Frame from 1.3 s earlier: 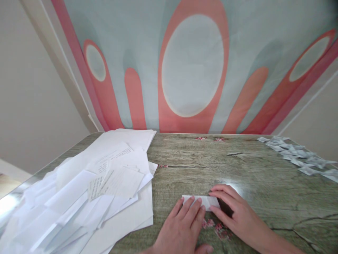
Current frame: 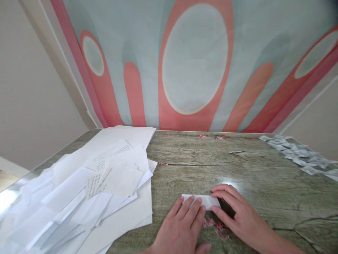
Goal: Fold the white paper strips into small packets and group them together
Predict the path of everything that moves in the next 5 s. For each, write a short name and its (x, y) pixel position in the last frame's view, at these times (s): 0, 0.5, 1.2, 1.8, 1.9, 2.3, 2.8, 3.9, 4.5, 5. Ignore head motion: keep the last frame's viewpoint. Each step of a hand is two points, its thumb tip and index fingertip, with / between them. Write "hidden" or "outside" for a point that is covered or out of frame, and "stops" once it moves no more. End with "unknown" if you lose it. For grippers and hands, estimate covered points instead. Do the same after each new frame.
small folded white paper: (201, 202) (201, 202) (201, 201) (201, 202) (201, 202) (199, 196) (198, 179) stops
right hand: (216, 207)/(212, 199) (216, 207)/(214, 201) (219, 209)/(211, 205) (224, 217)/(209, 208) (223, 217)/(209, 208) (210, 214)/(206, 200) (207, 198)/(202, 186) (210, 203)/(212, 189) (211, 195)/(203, 186) (208, 196)/(203, 188)

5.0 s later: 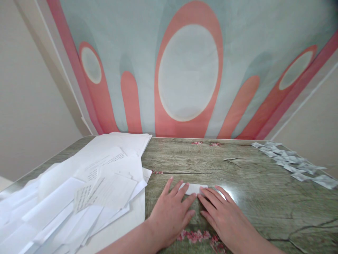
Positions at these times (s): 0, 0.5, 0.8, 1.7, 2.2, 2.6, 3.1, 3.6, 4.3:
small folded white paper: (193, 189) (193, 189) (192, 190) (193, 191) (194, 194) (195, 197) (197, 198) (198, 199) (197, 202)
left hand: (196, 212)/(198, 196) (186, 206)/(183, 195) (186, 207)/(181, 200) (182, 199)/(182, 198) (180, 198)/(189, 188) (185, 197)/(190, 188) (185, 196)/(191, 197) (186, 198)/(192, 195) (190, 204)/(192, 198)
right hand: (204, 207)/(198, 198) (203, 206)/(198, 197) (205, 205)/(202, 198) (207, 195)/(208, 191) (208, 202)/(210, 206) (213, 202)/(211, 204) (214, 206)/(209, 207) (211, 203)/(209, 203) (209, 207)/(204, 201)

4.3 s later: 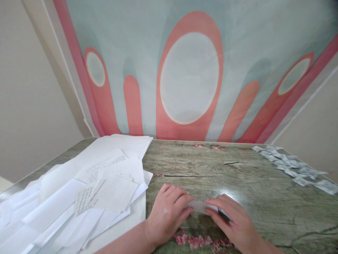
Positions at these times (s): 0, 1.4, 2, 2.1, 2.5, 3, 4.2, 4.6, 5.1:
small folded white paper: (199, 206) (200, 206) (197, 200) (196, 199) (195, 197) (195, 194) (196, 196) stops
left hand: (191, 208)/(193, 201) (193, 218)/(200, 215) (193, 211)/(193, 214) (192, 206)/(189, 215) (188, 201)/(187, 191) (211, 248)/(205, 204) unknown
right hand: (211, 211)/(206, 204) (213, 209)/(203, 211) (209, 210)/(208, 216) (208, 206)/(210, 215) (204, 197)/(211, 206) (203, 196)/(209, 205) (200, 187)/(196, 192) (200, 189)/(196, 192) (201, 190)/(199, 193)

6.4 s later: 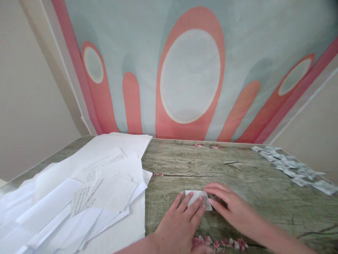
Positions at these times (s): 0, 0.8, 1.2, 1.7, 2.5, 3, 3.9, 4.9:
left hand: outside/(208, 208) (196, 209)/(199, 199) (196, 209)/(199, 200) (196, 210)/(198, 199) (196, 211)/(198, 198) (199, 218)/(200, 205) (205, 229)/(199, 206) (204, 230)/(198, 208)
right hand: (211, 200)/(204, 194) (212, 211)/(202, 199) (211, 210)/(203, 199) (211, 210)/(202, 199) (210, 222)/(199, 206) (209, 222)/(199, 206) (210, 225)/(198, 207) (214, 216)/(204, 210)

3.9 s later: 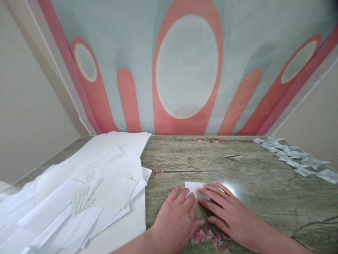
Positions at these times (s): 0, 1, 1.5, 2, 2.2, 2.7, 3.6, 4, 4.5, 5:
left hand: (205, 223)/(198, 201) (204, 224)/(198, 203) (204, 222)/(195, 203) (194, 208)/(191, 204) (193, 207)/(195, 203) (190, 209)/(195, 201) stops
right hand: (210, 219)/(198, 202) (213, 210)/(204, 204) (212, 206)/(204, 207) (210, 208)/(201, 203) (210, 208)/(199, 205) (208, 206)/(199, 203) (201, 196)/(201, 200) (199, 193)/(201, 195) stops

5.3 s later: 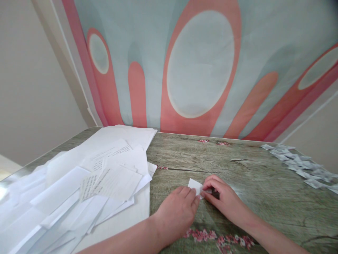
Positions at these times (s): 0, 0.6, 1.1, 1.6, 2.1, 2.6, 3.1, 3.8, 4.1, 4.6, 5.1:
left hand: (196, 210)/(200, 199) (196, 214)/(201, 198) (196, 215)/(200, 198) (197, 216)/(200, 199) (196, 221)/(199, 197) (189, 206)/(189, 198) (193, 204)/(195, 202) (196, 203)/(194, 204) (196, 204)/(196, 204) (196, 202)/(196, 203) (195, 194)/(195, 199)
right hand: (203, 192)/(204, 194) (205, 193)/(205, 181) (210, 191)/(210, 173) (217, 193)/(207, 185) (210, 205)/(202, 199) (212, 206)/(202, 199) (212, 208)/(199, 198) (211, 202)/(199, 197) (211, 202)/(199, 200) (210, 211)/(199, 200) (226, 216)/(201, 200)

